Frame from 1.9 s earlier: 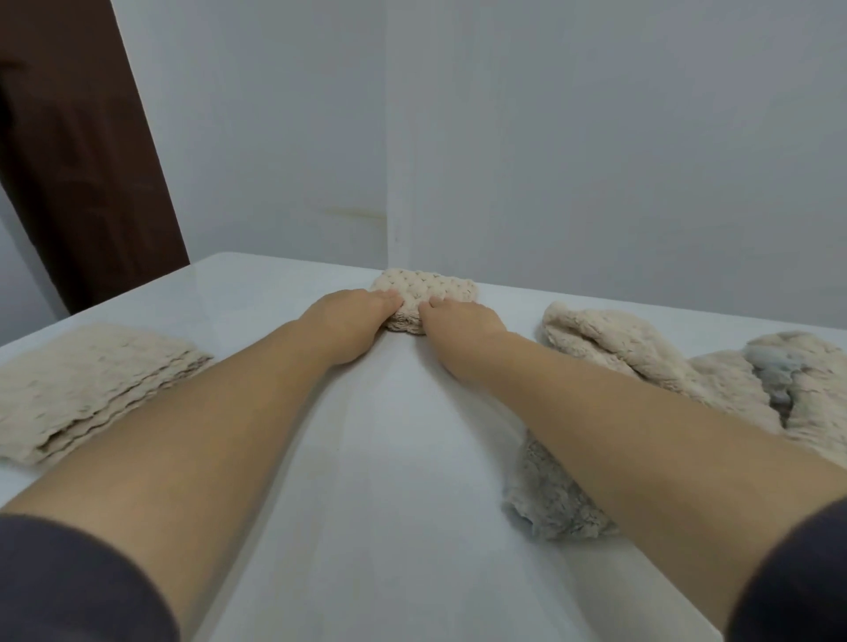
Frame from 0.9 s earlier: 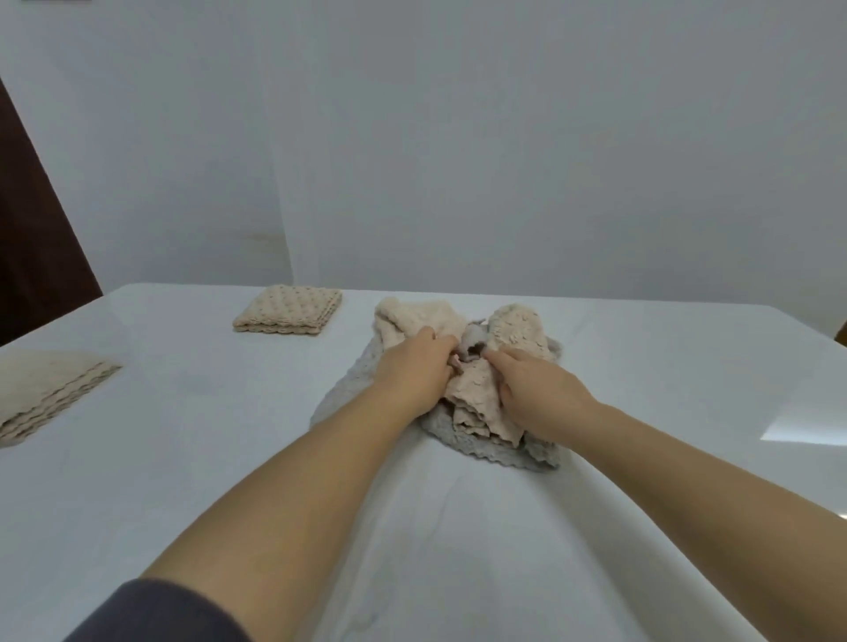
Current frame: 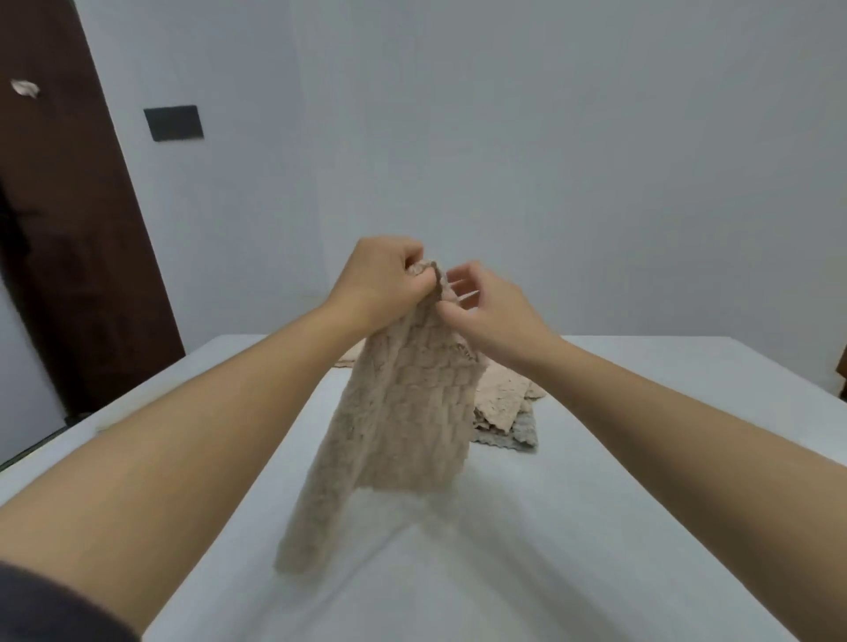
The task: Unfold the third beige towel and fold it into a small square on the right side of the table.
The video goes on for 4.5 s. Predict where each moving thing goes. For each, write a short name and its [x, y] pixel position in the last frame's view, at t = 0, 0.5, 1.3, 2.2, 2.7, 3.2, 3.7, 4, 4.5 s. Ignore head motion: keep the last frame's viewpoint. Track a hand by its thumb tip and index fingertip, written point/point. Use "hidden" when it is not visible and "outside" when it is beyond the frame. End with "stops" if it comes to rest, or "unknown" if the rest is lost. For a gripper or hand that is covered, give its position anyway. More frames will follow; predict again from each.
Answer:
beige textured towel: [397, 404] [455, 386] [455, 538] [453, 561] [462, 565] [447, 562] [450, 558] stops
left hand: [425, 266]/[402, 278] [401, 285]/[367, 296] [397, 563]/[366, 556] [426, 489]/[406, 448] [424, 482]/[409, 441] [403, 470]/[394, 437] [387, 534]/[378, 484] [387, 535]/[378, 486] [387, 529]/[373, 475]
right hand: [441, 294]/[440, 284] [555, 283]/[541, 287] [548, 546]/[547, 564] [476, 489]/[497, 454] [485, 473]/[499, 438] [464, 494]/[472, 456] [465, 495]/[473, 458] [425, 529]/[438, 473] [478, 568]/[493, 507]

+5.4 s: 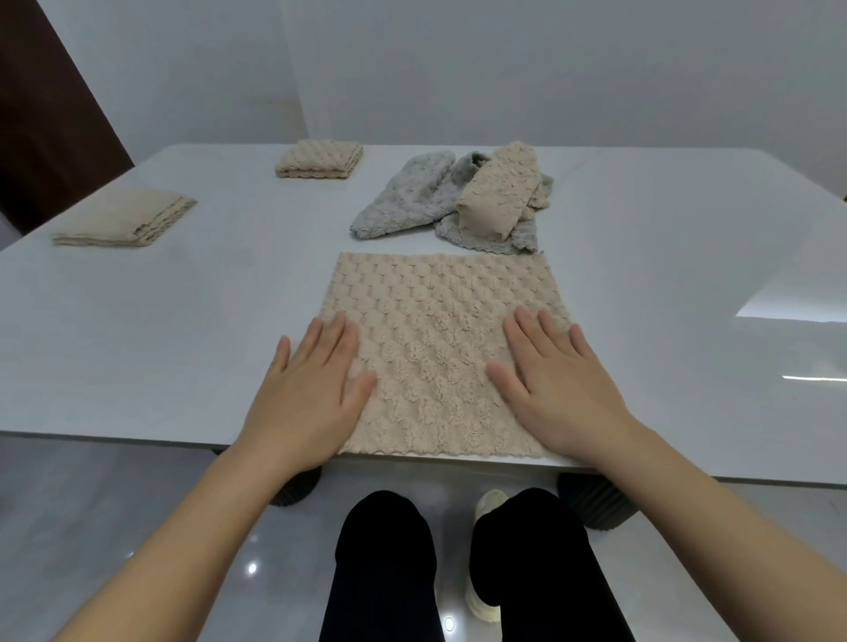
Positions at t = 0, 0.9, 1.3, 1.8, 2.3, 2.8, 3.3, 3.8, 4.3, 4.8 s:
beige textured towel: [439, 347] [440, 346] [436, 347] [439, 350] [438, 365] [444, 341] [440, 301] [445, 306] [442, 304] [459, 304]
left hand: [369, 369]/[351, 313] [396, 389]/[377, 326] [363, 400]/[348, 337] [355, 452]/[353, 369] [323, 444]/[345, 397] [307, 342]/[307, 364] [338, 259]/[336, 280] [352, 258]/[358, 260] [348, 246]/[343, 261] [403, 265]/[391, 243]
right hand: [493, 359]/[509, 308] [442, 391]/[460, 332] [481, 398]/[501, 335] [508, 450]/[519, 349] [544, 476]/[521, 395] [571, 358]/[568, 374] [539, 261]/[528, 274] [539, 262]/[531, 252] stops

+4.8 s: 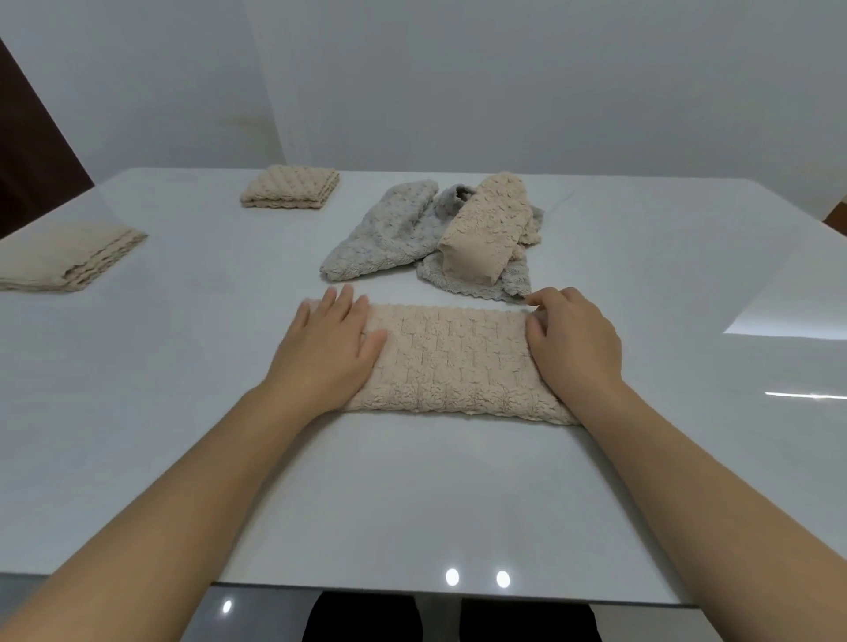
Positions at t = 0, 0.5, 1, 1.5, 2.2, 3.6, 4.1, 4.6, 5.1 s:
beige textured towel: [443, 360] [432, 358] [425, 362] [430, 362] [426, 361] [420, 361] stops
left hand: [378, 318]/[365, 288] [376, 330]/[357, 293] [368, 337]/[346, 300] [370, 337]/[348, 300] [373, 320]/[348, 272] [364, 341]/[348, 300] [352, 333]/[331, 295] [397, 338]/[396, 298] [265, 326]/[261, 340]
right hand: [537, 310]/[530, 298] [511, 297]/[499, 263] [404, 349]/[420, 303] [492, 338]/[517, 301] [453, 339]/[468, 298] [406, 352]/[411, 307] [467, 336]/[475, 295] [436, 343]/[438, 304] [405, 350]/[403, 308]

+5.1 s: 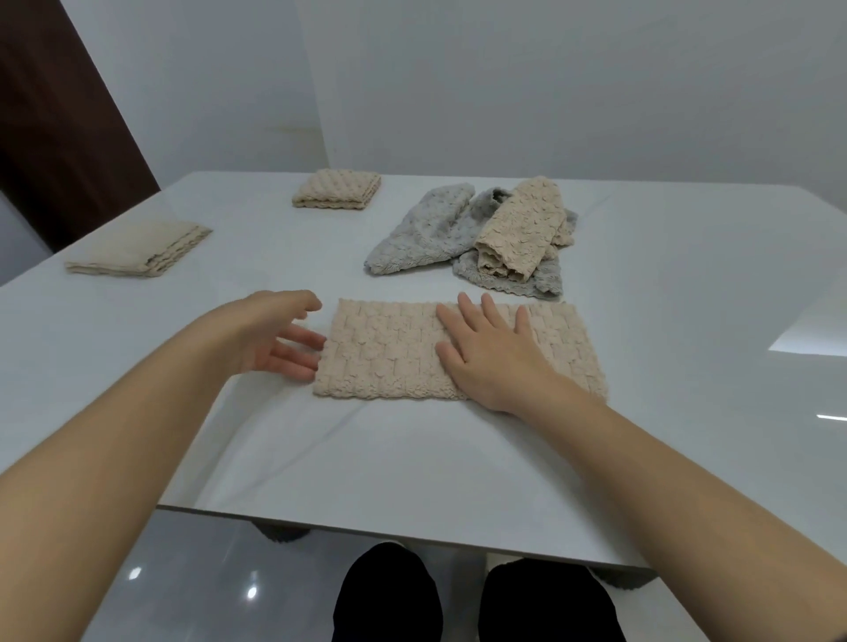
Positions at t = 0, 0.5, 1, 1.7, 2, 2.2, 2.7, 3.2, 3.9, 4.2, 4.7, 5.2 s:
beige textured towel: [453, 349] [450, 348] [434, 352] [496, 349] [496, 354] [479, 354] [471, 381] [469, 389] [477, 387] [475, 386] [472, 382] [467, 385]
left hand: [319, 310]/[313, 323] [341, 324]/[333, 332] [396, 274]/[393, 289] [484, 340]/[480, 296] [486, 345]/[482, 304] [450, 289]/[453, 259] [402, 326]/[409, 324] [403, 354]/[407, 356] [443, 364]/[426, 358] [443, 367]/[422, 376] [409, 368]/[402, 357] [399, 307]/[405, 303]
right hand: [442, 337]/[440, 300] [433, 338]/[435, 300] [463, 278]/[456, 276] [534, 326]/[521, 326] [543, 312]/[541, 282] [508, 307]/[512, 297] [466, 316]/[455, 279] [453, 330]/[463, 299] [453, 330]/[463, 300] [454, 330]/[464, 300] [455, 330]/[463, 301] [458, 323]/[465, 293]

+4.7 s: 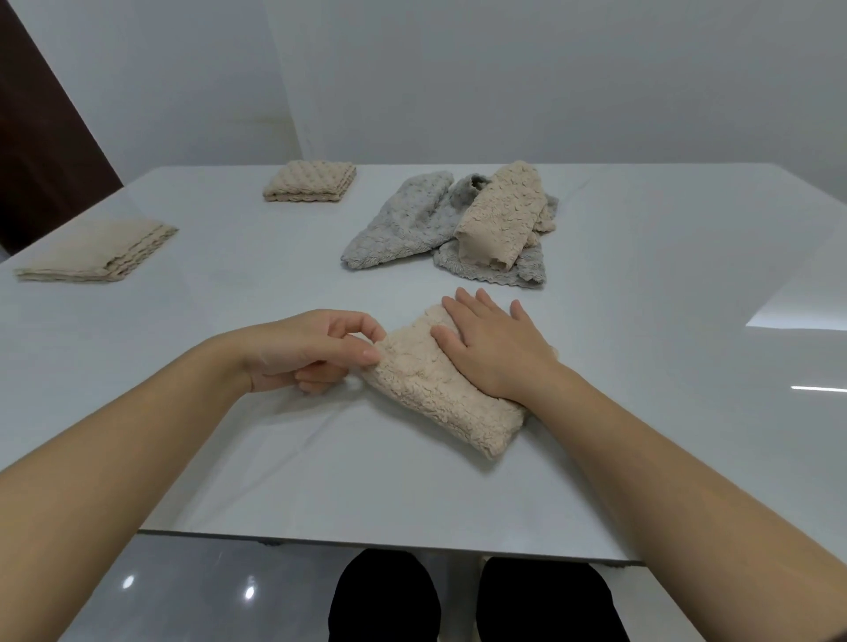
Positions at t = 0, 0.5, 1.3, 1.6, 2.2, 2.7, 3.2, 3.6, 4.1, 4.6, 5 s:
beige textured towel: [457, 377] [451, 380] [467, 378] [472, 380] [470, 382] [475, 385] [461, 381] [452, 384] [449, 360] [441, 359] [440, 361]
left hand: [387, 368]/[382, 356] [376, 303]/[382, 299] [457, 349]/[462, 311] [457, 350]/[464, 312] [457, 349]/[465, 315] [458, 342]/[462, 290] [459, 374]/[424, 323] [384, 419]/[394, 388] [369, 317]/[379, 283] [426, 340]/[413, 288] [426, 348]/[412, 306]
right hand: [437, 324]/[444, 293] [440, 317]/[446, 285] [559, 352]/[540, 350] [515, 384]/[498, 403] [487, 425]/[459, 401] [555, 350]/[538, 344] [480, 361]/[479, 312] [483, 334]/[471, 310] [489, 336]/[505, 336] [452, 344]/[470, 293] [449, 346]/[466, 303]

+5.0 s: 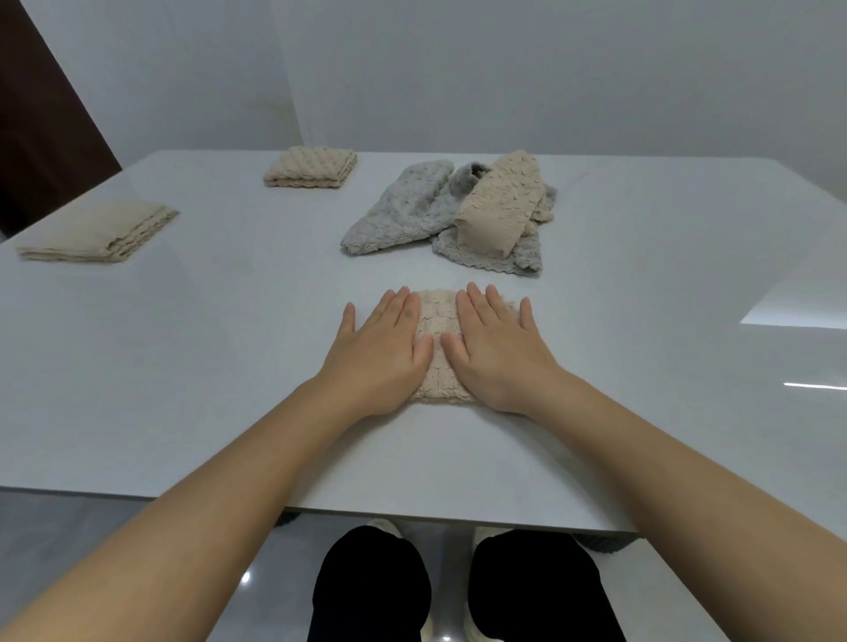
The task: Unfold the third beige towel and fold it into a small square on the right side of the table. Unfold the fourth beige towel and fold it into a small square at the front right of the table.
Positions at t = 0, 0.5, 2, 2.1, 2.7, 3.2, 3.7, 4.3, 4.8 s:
beige textured towel: [437, 344] [439, 344] [451, 344] [448, 343] [434, 340] [448, 345] [508, 259] [633, 192] [628, 172]
left hand: [423, 331]/[411, 291] [424, 332]/[410, 290] [432, 328]/[422, 286] [431, 328]/[419, 286] [422, 328]/[414, 286] [408, 330]/[394, 331] [473, 240]/[466, 232] [594, 189]/[580, 165] [614, 169]/[599, 153]
right hand: [445, 329]/[464, 288] [449, 328]/[455, 283] [466, 331]/[472, 292] [467, 317]/[476, 280] [441, 333]/[458, 289] [477, 316]/[493, 262] [540, 257]/[534, 267] [673, 176]/[678, 165] [660, 163]/[654, 157]

